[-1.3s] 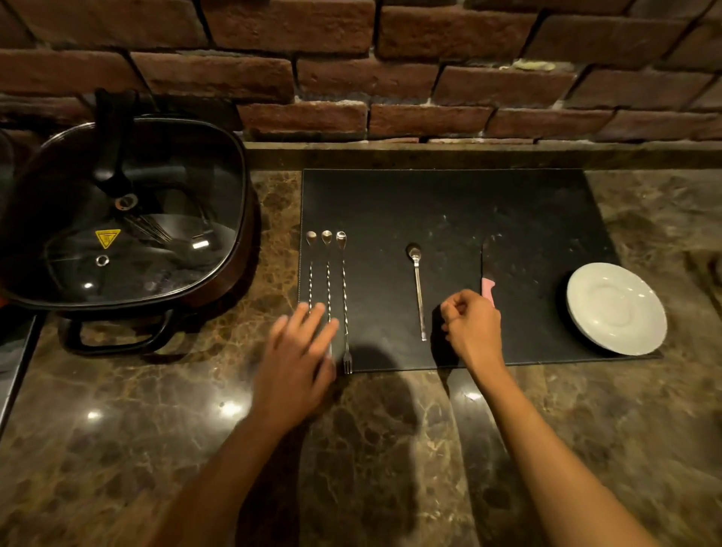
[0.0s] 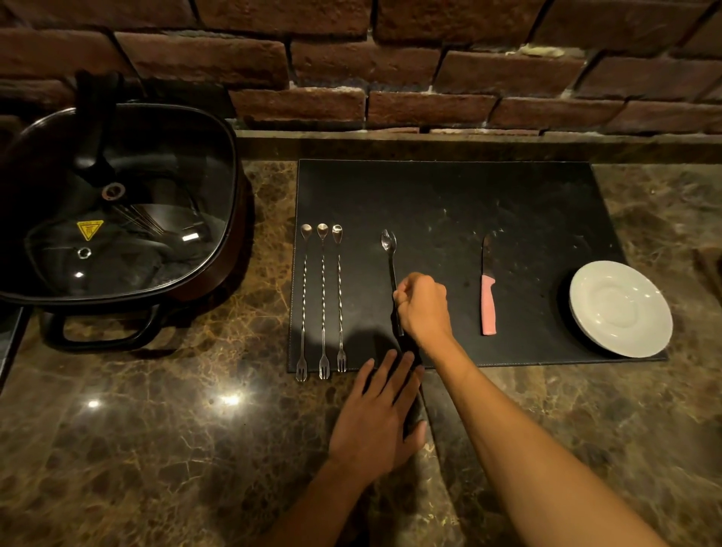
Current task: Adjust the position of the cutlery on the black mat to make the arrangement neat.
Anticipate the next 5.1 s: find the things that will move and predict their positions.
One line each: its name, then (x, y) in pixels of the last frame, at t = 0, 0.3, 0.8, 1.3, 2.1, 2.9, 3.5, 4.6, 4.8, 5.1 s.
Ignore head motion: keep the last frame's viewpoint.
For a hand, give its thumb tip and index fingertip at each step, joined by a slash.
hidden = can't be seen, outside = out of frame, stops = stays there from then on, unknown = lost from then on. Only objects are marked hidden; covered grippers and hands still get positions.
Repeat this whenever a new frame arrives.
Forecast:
pink-handled knife: (487, 283) (487, 283) (487, 283) (487, 283) (449, 281) stops
left hand: (421, 420)/(412, 371) (420, 422)/(414, 370) (419, 422)/(413, 370) (420, 420)/(413, 369) (423, 418)/(413, 369) (423, 417)/(413, 369) (420, 417)/(413, 368) (472, 389)/(459, 362) (545, 343)/(529, 321) (577, 312)/(603, 305)
right hand: (407, 292)/(400, 297) (396, 291)/(402, 291) (393, 292)/(397, 292) (420, 283)/(419, 287) (448, 292)/(457, 287) (444, 294)/(454, 287) (443, 293)/(455, 285) (650, 326)/(638, 329) (687, 316)/(677, 316) (656, 308)/(645, 313)

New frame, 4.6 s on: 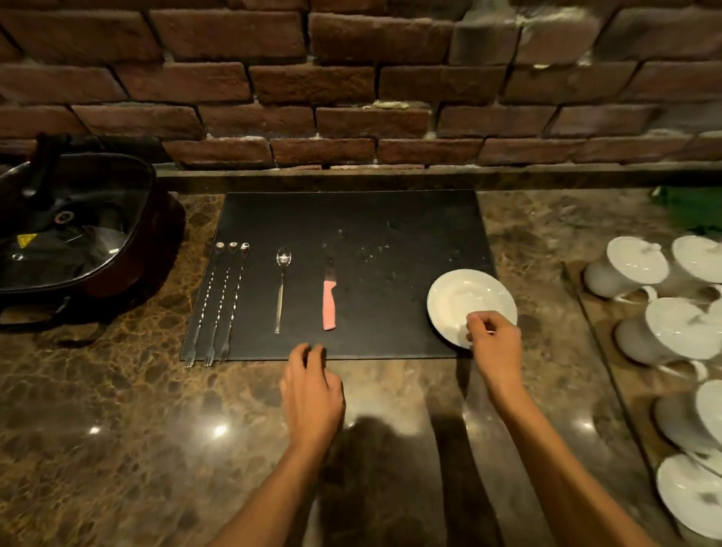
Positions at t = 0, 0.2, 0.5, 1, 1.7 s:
white saucer: (472, 308) (472, 308) (472, 309) (465, 295) (442, 270)
left hand: (328, 374)/(324, 353) (394, 335)/(389, 318) (431, 311)/(450, 303) (426, 300)/(438, 296) (405, 271)/(418, 270)
right hand: (472, 318)/(462, 320) (520, 313)/(511, 312) (511, 310)/(500, 314) (504, 295)/(493, 291) (480, 272)/(467, 268)

